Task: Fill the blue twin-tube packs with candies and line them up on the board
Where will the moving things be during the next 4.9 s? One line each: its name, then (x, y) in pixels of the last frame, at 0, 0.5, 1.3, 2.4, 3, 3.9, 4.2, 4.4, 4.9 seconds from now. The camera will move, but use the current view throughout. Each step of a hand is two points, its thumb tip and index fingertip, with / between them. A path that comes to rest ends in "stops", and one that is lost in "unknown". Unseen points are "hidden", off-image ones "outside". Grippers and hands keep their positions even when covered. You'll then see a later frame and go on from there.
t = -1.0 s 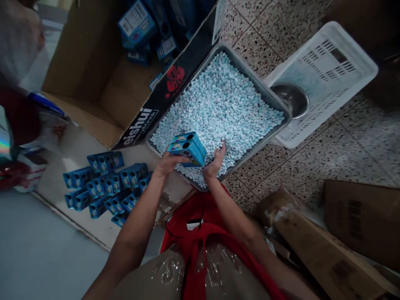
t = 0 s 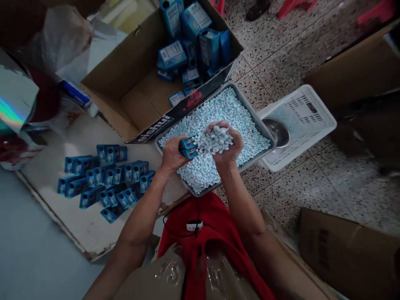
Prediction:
pair of blue candy packs: (189, 148) (193, 150) (188, 152) (181, 153) (193, 149) (178, 148) (178, 148) (186, 146) (195, 137)
left hand: (193, 156)/(190, 139) (194, 155)/(190, 138) (192, 161)/(186, 143) (186, 159)/(175, 145) (199, 154)/(190, 138) (185, 157)/(174, 141) (185, 158)/(173, 142) (192, 156)/(185, 138) (201, 149)/(191, 132)
right hand: (231, 127)/(215, 127) (231, 122)/(212, 126) (201, 121)/(198, 122) (199, 127)/(200, 134) (216, 129)/(204, 141) (208, 132)/(214, 129) (214, 124)/(199, 133) (216, 125)/(203, 136) (228, 135)/(221, 134)

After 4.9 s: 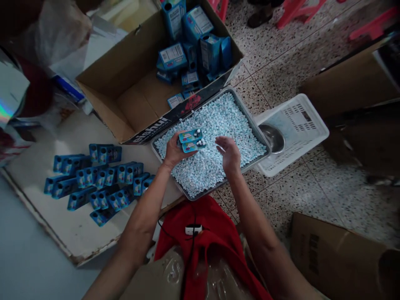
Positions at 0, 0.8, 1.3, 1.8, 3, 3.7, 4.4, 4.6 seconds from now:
pair of blue candy packs: (192, 141) (194, 160) (64, 161) (77, 152) (75, 148) stops
blue candy pack: hidden hidden hidden hidden (160, 95) (174, 130) (160, 145) (172, 141)
blue candy pack: (211, 53) (211, 53) (211, 53) (211, 53) (192, 93) (185, 135) (165, 154) (175, 150)
left hand: (198, 153)/(189, 134) (193, 172)/(192, 149) (68, 164)/(31, 164) (76, 140)/(58, 139) (173, 112)/(173, 105) (183, 142)/(178, 132) (167, 156)/(163, 146) (175, 153)/(172, 142)
right hand: (226, 140)/(218, 138) (190, 170)/(190, 152) (186, 160)/(190, 150) (205, 72)/(209, 67) (188, 97)/(201, 87) (187, 153)/(186, 140) (204, 116)/(204, 112) (203, 119)/(201, 114)

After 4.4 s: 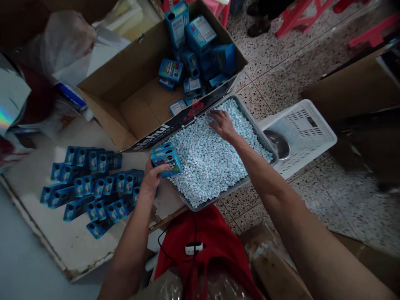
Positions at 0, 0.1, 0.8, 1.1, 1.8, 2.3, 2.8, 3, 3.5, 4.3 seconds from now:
blue candy pack: (162, 153) (175, 149) (199, 147) (196, 149) (198, 146) (195, 143) (185, 147) (184, 150) (184, 152) (199, 150)
blue candy pack: (168, 163) (178, 158) (200, 156) (197, 157) (199, 154) (196, 150) (186, 156) (186, 159) (187, 159) (201, 159)
left hand: (169, 165)/(165, 154) (178, 162)/(174, 150) (203, 167)/(193, 145) (198, 165)/(190, 146) (204, 163)/(194, 143) (203, 157)/(192, 137) (191, 162)/(181, 145) (189, 164)/(180, 147) (184, 163)/(182, 147) (203, 163)/(201, 145)

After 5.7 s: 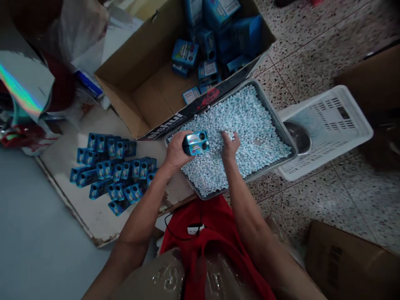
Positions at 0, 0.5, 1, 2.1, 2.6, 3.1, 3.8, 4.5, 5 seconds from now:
blue candy pack: (196, 138) (211, 140) (203, 138) (71, 116) (77, 124) stops
blue candy pack: (198, 148) (211, 148) (206, 148) (85, 119) (90, 125) stops
blue candy pack: (185, 52) (185, 52) (185, 52) (185, 52) (185, 52) (169, 53) (174, 94) (187, 126) (189, 163)
blue candy pack: hidden hidden hidden (203, 37) (200, 65) (203, 69) (209, 82) (184, 142) (189, 172)
left hand: (193, 153)/(194, 136) (205, 151)/(211, 136) (207, 157)/(198, 135) (89, 110)/(60, 116) (115, 76)/(113, 70) (170, 48)/(165, 46) (175, 84)/(172, 82) (192, 156)/(191, 120) (199, 185)/(189, 164)
right hand: (224, 131)/(225, 132) (238, 135)/(232, 127) (239, 145)/(239, 143) (220, 70)/(220, 70) (195, 50)/(208, 50) unknown

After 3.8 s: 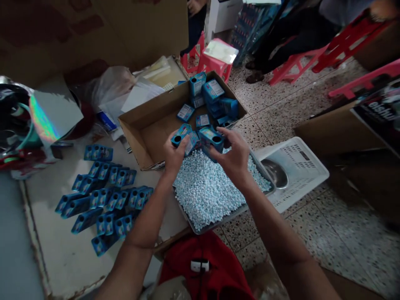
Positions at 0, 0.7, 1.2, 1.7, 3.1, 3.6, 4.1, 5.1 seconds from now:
blue candy pack: (184, 139) (193, 162) (191, 193) (171, 183) (219, 171) (202, 167) (200, 168) (197, 164)
blue candy pack: (211, 138) (191, 175) (191, 201) (176, 191) (218, 178) (205, 175) (203, 176) (201, 172)
left hand: (188, 135)/(184, 132) (197, 186)/(196, 158) (199, 214)/(190, 194) (183, 195)/(173, 184) (219, 186)/(219, 161) (207, 181)/(201, 165) (209, 182)/(202, 166) (207, 179)/(195, 162)
right hand: (210, 146)/(212, 132) (202, 169)/(194, 155) (197, 209)/(195, 185) (193, 164)/(188, 161) (225, 155)/(220, 159) (236, 159)/(229, 159) (237, 157)/(225, 160) (241, 180)/(237, 174)

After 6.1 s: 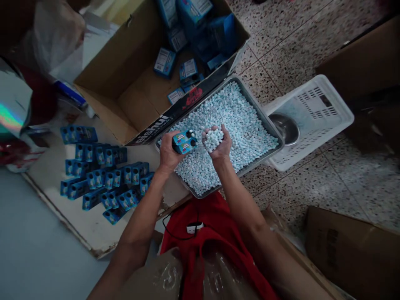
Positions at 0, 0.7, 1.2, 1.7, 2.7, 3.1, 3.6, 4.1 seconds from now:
blue candy pack: (182, 138) (193, 135) (185, 139) (181, 137) (186, 135) (191, 148) (179, 150) (181, 146)
blue candy pack: (187, 146) (196, 143) (189, 147) (185, 146) (190, 144) (193, 159) (182, 161) (185, 156)
left hand: (189, 150)/(180, 134) (201, 151)/(193, 132) (197, 155)/(182, 135) (184, 150)/(178, 133) (198, 153)/(184, 134) (201, 171)/(188, 142) (188, 162)/(176, 147) (180, 159)/(178, 145)
right hand: (222, 125)/(213, 131) (229, 118)/(205, 124) (215, 115)/(220, 108) (212, 125)/(210, 129) (228, 135)/(223, 137) (189, 163)/(190, 143) (193, 147)/(192, 127) (205, 129)/(206, 138)

